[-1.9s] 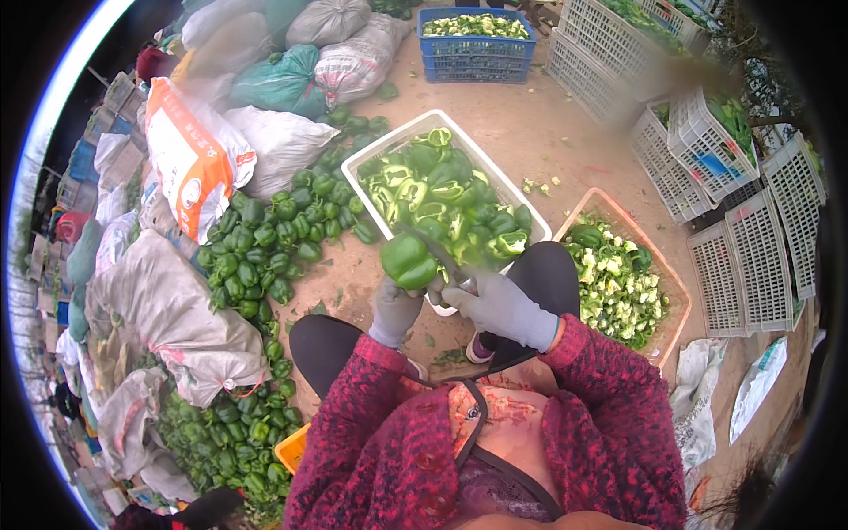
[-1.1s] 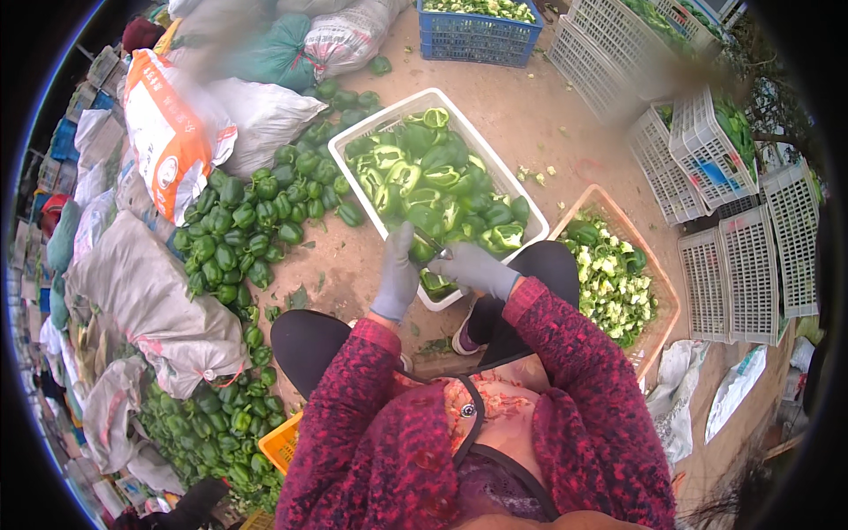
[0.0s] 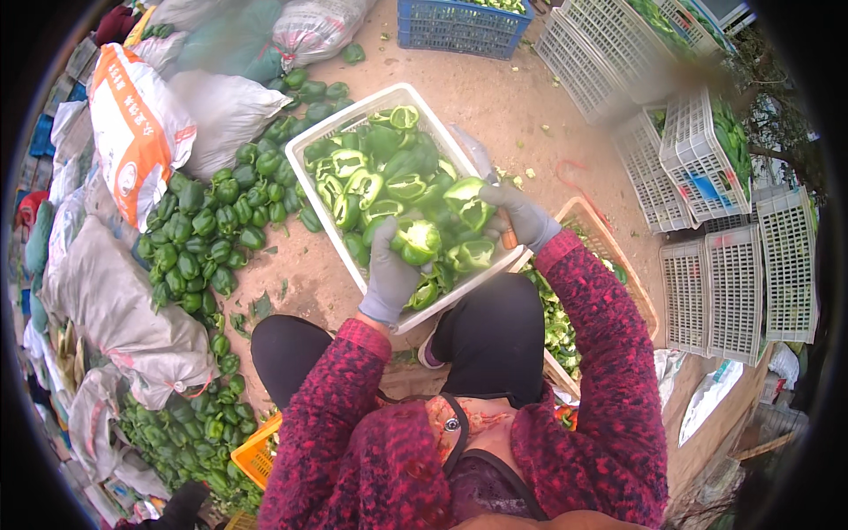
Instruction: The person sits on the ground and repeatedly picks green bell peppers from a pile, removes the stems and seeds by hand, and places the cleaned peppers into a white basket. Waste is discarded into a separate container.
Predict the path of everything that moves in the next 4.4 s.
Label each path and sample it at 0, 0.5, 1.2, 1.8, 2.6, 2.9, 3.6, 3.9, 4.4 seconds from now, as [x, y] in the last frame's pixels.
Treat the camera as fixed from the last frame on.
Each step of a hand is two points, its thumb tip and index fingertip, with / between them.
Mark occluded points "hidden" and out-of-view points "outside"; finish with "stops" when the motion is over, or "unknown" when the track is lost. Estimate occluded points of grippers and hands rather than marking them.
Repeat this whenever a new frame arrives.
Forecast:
curved knife with orange handle: [489, 183] [449, 224] [420, 232] [440, 257] [411, 261] [400, 258] [399, 242] [402, 248] [414, 255]
green bell pepper: [416, 241] [417, 277] [385, 266] [405, 273] hidden hidden hidden hidden hidden
pale pepper seed core: hidden hidden hidden hidden [214, 335] [268, 440] hidden hidden hidden
left hand: [401, 233]/[412, 216] [386, 220]/[444, 244] [391, 260]/[389, 247] [385, 259]/[402, 255] [195, 332]/[220, 338] [251, 433]/[264, 433] [301, 449]/[297, 464] [182, 248]/[173, 251] [187, 239]/[164, 221]
right hand: [477, 195]/[457, 192] [447, 244]/[440, 225] [399, 258]/[416, 245] [414, 262]/[405, 262] [408, 284]/[411, 270] [394, 272]/[405, 261] [389, 256]/[396, 255] [390, 261]/[396, 261] [397, 267]/[403, 265]

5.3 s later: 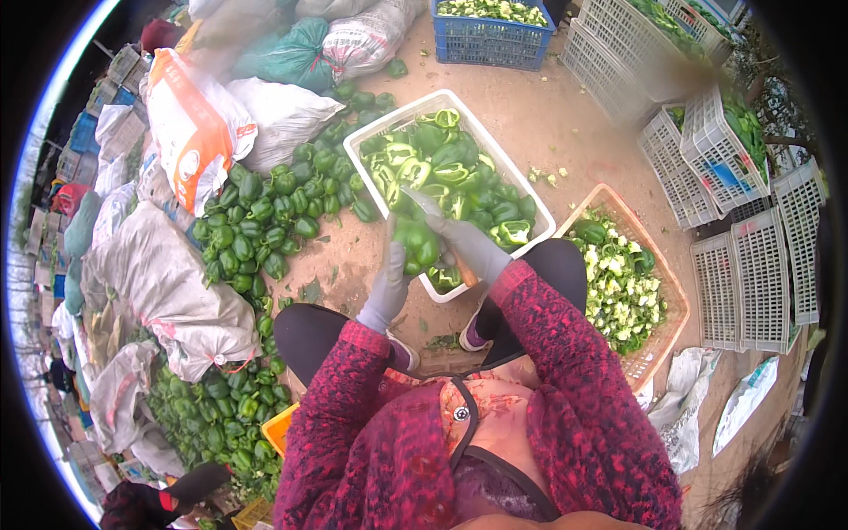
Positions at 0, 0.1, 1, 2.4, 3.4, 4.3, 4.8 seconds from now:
curved knife with orange handle: [437, 219] [433, 220] hidden [457, 108] [478, 173] [509, 163] [504, 205]
green bell pepper: [415, 244] [412, 242] [418, 223] [366, 178] [434, 187] [486, 182] hidden
pale pepper seed core: hidden hidden hidden hidden hidden [477, 199] [295, 207]
left hand: [389, 240]/[399, 219] [386, 235]/[399, 214] [400, 213]/[405, 216] [336, 179]/[360, 160] [434, 194]/[425, 194] [475, 191]/[482, 202] [285, 202]/[299, 212]
right hand: [432, 214]/[424, 236] [430, 216]/[426, 233] [433, 252]/[441, 249] [439, 125]/[447, 119] [444, 182]/[466, 169] [491, 171]/[485, 178] [512, 233]/[509, 200]

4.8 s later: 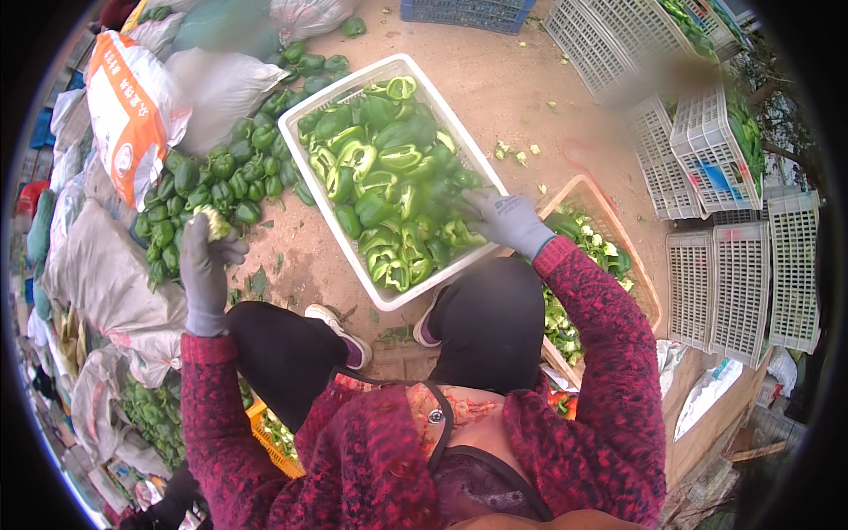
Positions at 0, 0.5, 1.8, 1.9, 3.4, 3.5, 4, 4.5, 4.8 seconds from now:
curved knife with orange handle: [464, 196] [426, 210] [424, 89] [407, 100] [419, 257] [417, 238] [428, 185] [500, 134] [465, 145]
green bell pepper: hidden hidden [278, 185] [276, 187] [335, 212] [350, 208] [394, 211] [397, 207] [438, 197]
left hand: [199, 221]/[220, 225] [274, 444]/[282, 449] [271, 190]/[280, 172] [268, 195]/[279, 172] [323, 209]/[351, 192] [326, 207]/[352, 191] [385, 211]/[389, 186] [393, 196]/[389, 176] [431, 196]/[442, 198]
right hand: [471, 230]/[470, 190] [440, 215]/[429, 197] [421, 138]/[415, 131] [402, 147]/[399, 138] [397, 265]/[411, 237] [405, 250]/[422, 215] [399, 206]/[403, 173] [496, 130]/[470, 136] [451, 172]/[443, 166]

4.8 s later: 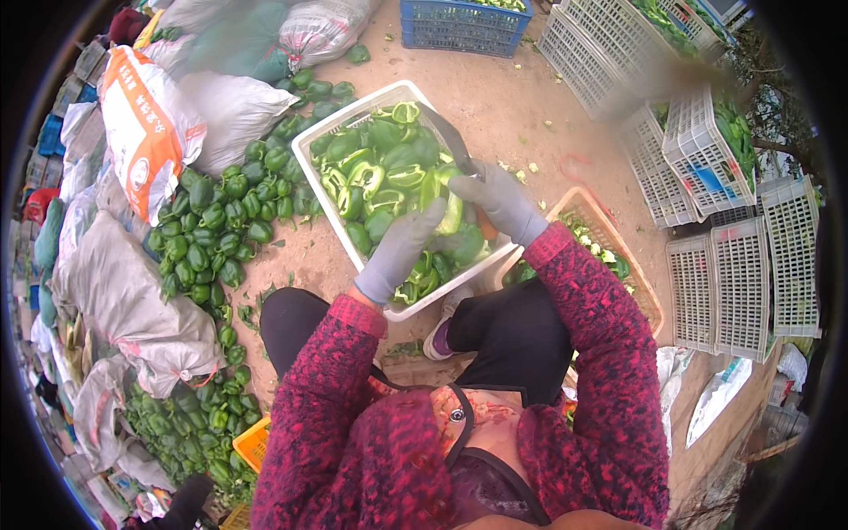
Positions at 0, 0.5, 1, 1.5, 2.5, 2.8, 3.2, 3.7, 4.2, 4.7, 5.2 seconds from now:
curved knife with orange handle: [465, 162] [448, 192] [463, 190] [484, 150] [334, 224] [362, 274] [402, 283] [392, 264] [406, 217] [430, 191] [416, 217]
green bell pepper: [443, 209] [426, 219] hidden hidden hidden hidden hidden hidden hidden hidden hidden
green bell pepper: hidden hidden hidden hidden [243, 220] [320, 253] [362, 260] [358, 248] [388, 250] [368, 219] [398, 250]
left hand: [436, 208]/[446, 211] [432, 236]/[441, 235] [207, 331]/[219, 323] [287, 435]/[278, 446] [256, 237]/[235, 205] [330, 284]/[310, 220] [379, 275]/[335, 222] [341, 252]/[331, 212] [404, 271]/[358, 196] [336, 203]/[369, 186] [353, 217]/[405, 219]
right hand: [453, 185]/[446, 181] [438, 209]/[422, 200] [443, 209]/[450, 199] [472, 178]/[478, 166] [335, 250]/[338, 244] [364, 289]/[361, 275] [398, 294]/[400, 282] [396, 280]/[401, 271] [387, 252]/[394, 227] [421, 207]/[429, 208] [390, 244]/[397, 224]

